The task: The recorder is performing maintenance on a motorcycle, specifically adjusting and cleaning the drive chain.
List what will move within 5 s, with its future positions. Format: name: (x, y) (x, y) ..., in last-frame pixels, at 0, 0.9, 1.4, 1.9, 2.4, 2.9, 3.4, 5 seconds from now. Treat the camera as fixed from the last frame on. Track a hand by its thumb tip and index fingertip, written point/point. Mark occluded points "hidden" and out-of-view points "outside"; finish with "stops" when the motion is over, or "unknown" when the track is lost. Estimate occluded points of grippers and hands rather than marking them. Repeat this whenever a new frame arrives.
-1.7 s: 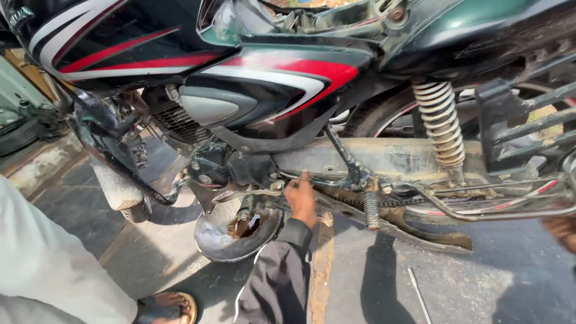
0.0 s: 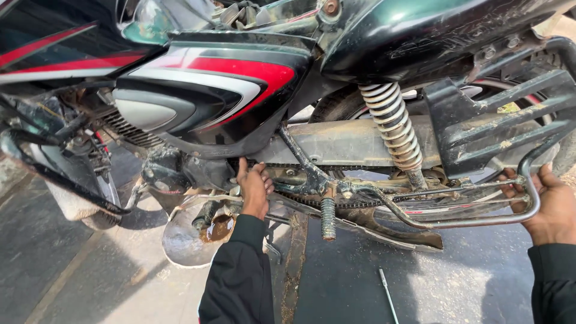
grey upper chain cover: (387, 144) (379, 134) (389, 131) (401, 129) (415, 127) (417, 125) (420, 140) (477, 138)
left hand: (261, 170)/(242, 158) (283, 167)/(270, 146) (284, 167)/(269, 149) (299, 171)/(284, 157) (331, 188)/(287, 165) (330, 190)/(289, 167) (306, 152)/(257, 151) (303, 159)/(293, 156)

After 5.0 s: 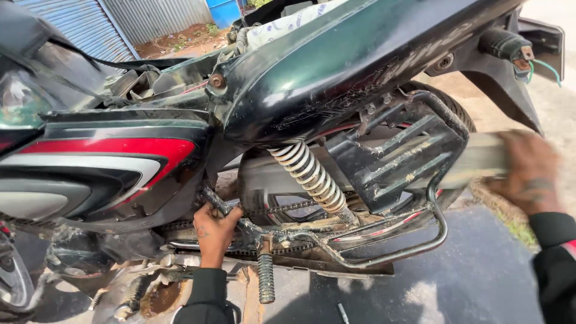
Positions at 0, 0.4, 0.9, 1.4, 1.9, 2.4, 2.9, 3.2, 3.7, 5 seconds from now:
grey upper chain cover: (387, 167) (510, 264) (476, 307) stops
grimy lower chain cover: (311, 265) (311, 265) (311, 265) (312, 254) (368, 259) (441, 281) stops
motorcycle rear wheel: (356, 176) (356, 176) (356, 176) (356, 176) (356, 176) (356, 176) (354, 164) (361, 168) (364, 166) (369, 164)
left hand: (240, 212)/(231, 211) (233, 214)/(221, 221) (238, 200)/(227, 210) (260, 208)/(220, 214) (260, 210)/(222, 216) (261, 210)/(218, 212) (260, 219)/(216, 217) (261, 222)/(216, 222) (264, 221)/(216, 218) (257, 185)/(256, 168)
right hand: (496, 174)/(513, 135) (530, 279)/(535, 261) (413, 275)/(410, 267) (325, 262)/(327, 247) (439, 260)/(438, 256) (353, 232)/(351, 222) (351, 229)/(349, 219) (364, 212)/(361, 209) (382, 205)/(380, 199) (400, 181)/(378, 186)

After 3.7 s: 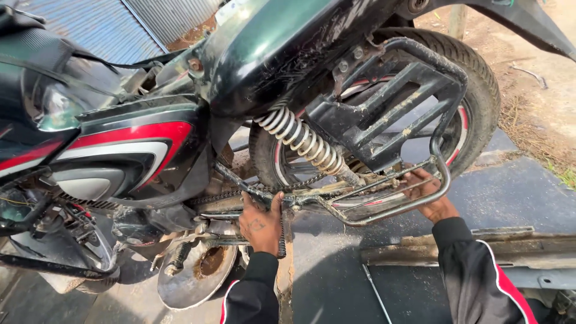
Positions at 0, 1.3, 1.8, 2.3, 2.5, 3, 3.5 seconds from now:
motorcycle rear wheel: (373, 135) (371, 132) (337, 148) (344, 150) (355, 149) (346, 147) (351, 147)
left hand: (285, 195)/(242, 194) (280, 163)/(278, 146) (282, 206)/(281, 187) (204, 235)/(191, 244) (211, 231)/(192, 243) (208, 226)/(192, 230) (202, 232)/(189, 236)
right hand: (410, 177)/(408, 171) (427, 149)/(405, 158) (416, 156)/(408, 154) (423, 164)/(421, 165) (436, 159)/(436, 163) (430, 161)/(424, 161) (430, 160)/(424, 157)

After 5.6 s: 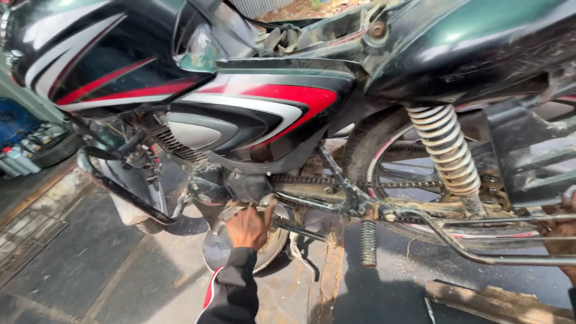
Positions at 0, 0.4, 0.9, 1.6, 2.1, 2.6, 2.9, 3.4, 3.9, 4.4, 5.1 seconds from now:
motorcycle rear wheel: (481, 171) (492, 168) (499, 166) (500, 156) (488, 158) (500, 164) (491, 159) stops
left hand: (274, 206)/(256, 216) (396, 157)/(376, 152) (370, 144)/(366, 147) (368, 145)/(360, 147) (395, 125)/(390, 121) (384, 151)/(372, 152) (392, 193)/(373, 202) (393, 208)/(372, 219) (384, 209)/(363, 217) stops
right hand: outside/(573, 204) outside/(556, 189) outside/(558, 176) (545, 220)/(536, 222) (516, 231)/(507, 228) (523, 237)/(520, 236) (499, 239)/(500, 241) (376, 224)/(370, 214) (389, 219)/(399, 209) (396, 221)/(406, 208) (408, 213)/(385, 210)

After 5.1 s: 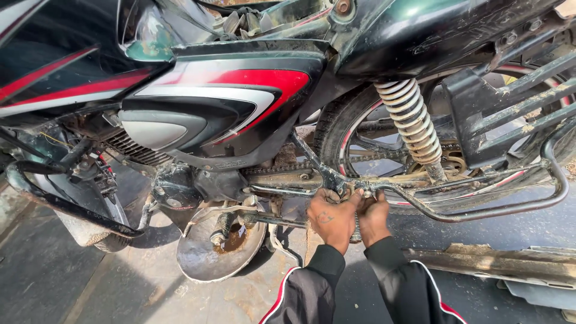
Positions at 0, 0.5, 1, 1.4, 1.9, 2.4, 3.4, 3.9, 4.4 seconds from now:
handful of small bolts: hidden hidden hidden (378, 287) (390, 312) (391, 313) (395, 317) stops
metal oil drain plug: hidden hidden hidden hidden hidden hidden (226, 243) (215, 241) (235, 232)
left hand: (359, 192)/(341, 203) (359, 192)/(340, 205) (354, 188)/(333, 201) (370, 247)/(386, 275) (393, 280)/(386, 278) (326, 296)/(320, 279) (218, 298)/(204, 285) (249, 230)/(241, 224) unknown
right hand: (380, 194)/(359, 194) (383, 197)/(356, 191) (380, 192)/(358, 191) (389, 254)/(368, 271) (390, 290)/(381, 297) (388, 319)/(383, 312) (305, 233)/(310, 219) (337, 230)/(348, 217) (376, 211)/(383, 201)

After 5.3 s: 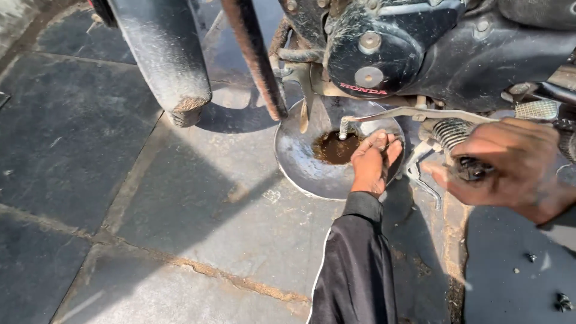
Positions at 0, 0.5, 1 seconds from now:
left hand: (382, 137)/(385, 134) (386, 109)/(382, 105) (391, 109)/(397, 105)
right hand: (440, 174)/(450, 164) (448, 153)/(466, 153) (451, 151)/(472, 149)

